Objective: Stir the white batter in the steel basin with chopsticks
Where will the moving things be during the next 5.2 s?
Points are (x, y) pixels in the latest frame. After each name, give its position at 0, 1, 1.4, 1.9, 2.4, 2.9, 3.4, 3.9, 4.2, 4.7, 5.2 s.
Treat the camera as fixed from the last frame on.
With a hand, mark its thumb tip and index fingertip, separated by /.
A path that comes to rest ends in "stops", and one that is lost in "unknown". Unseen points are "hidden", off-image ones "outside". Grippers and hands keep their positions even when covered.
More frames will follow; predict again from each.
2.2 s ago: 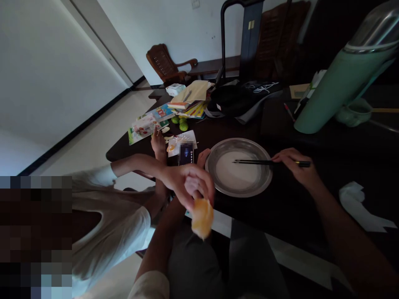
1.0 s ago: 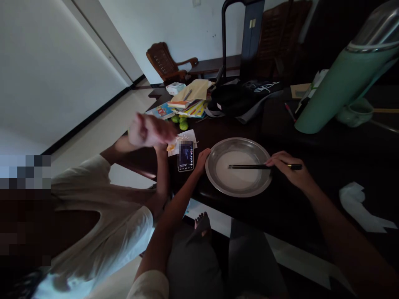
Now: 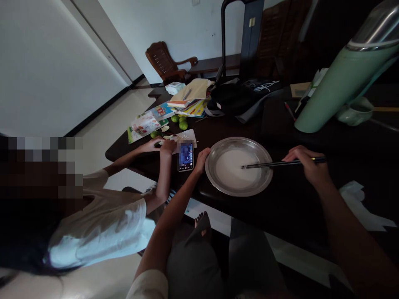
pair of black chopsticks: (284, 164) (272, 158) (273, 157) (279, 161) (267, 161) (270, 158) (277, 162) (267, 162) (273, 163) (268, 160) (279, 161)
right hand: (289, 150)/(283, 162) (282, 151)/(277, 159) (281, 149)/(276, 158) (283, 148)/(279, 159) (277, 151)/(273, 159) (278, 150)/(274, 159) (281, 149)/(277, 161) (278, 153)/(273, 161) (280, 152)/(276, 162) (277, 153)/(273, 159) (284, 150)/(279, 161)

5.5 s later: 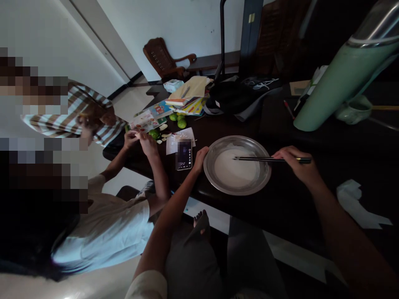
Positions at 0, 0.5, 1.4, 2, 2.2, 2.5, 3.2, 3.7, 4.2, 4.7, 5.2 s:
pair of black chopsticks: (272, 159) (280, 164) (268, 163) (282, 163) (271, 159) (269, 164) (279, 163) (267, 162) (274, 157) (275, 157) (270, 159)
left hand: (211, 146)/(207, 155) (211, 146)/(207, 156) (212, 146)/(208, 155) (211, 146)/(207, 155) (212, 145)/(208, 154) (212, 145)/(208, 154) (212, 145)/(207, 154) (210, 146)/(207, 153) (218, 172)/(214, 173) (235, 248)/(251, 238) (250, 246)/(252, 235)

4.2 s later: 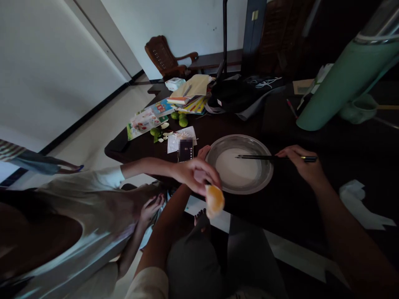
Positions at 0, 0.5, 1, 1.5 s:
pair of black chopsticks: (277, 158) (278, 157) (273, 160) (267, 165)
left hand: (219, 173)/(214, 175) (237, 264)/(254, 249) (255, 262)/(255, 245) unknown

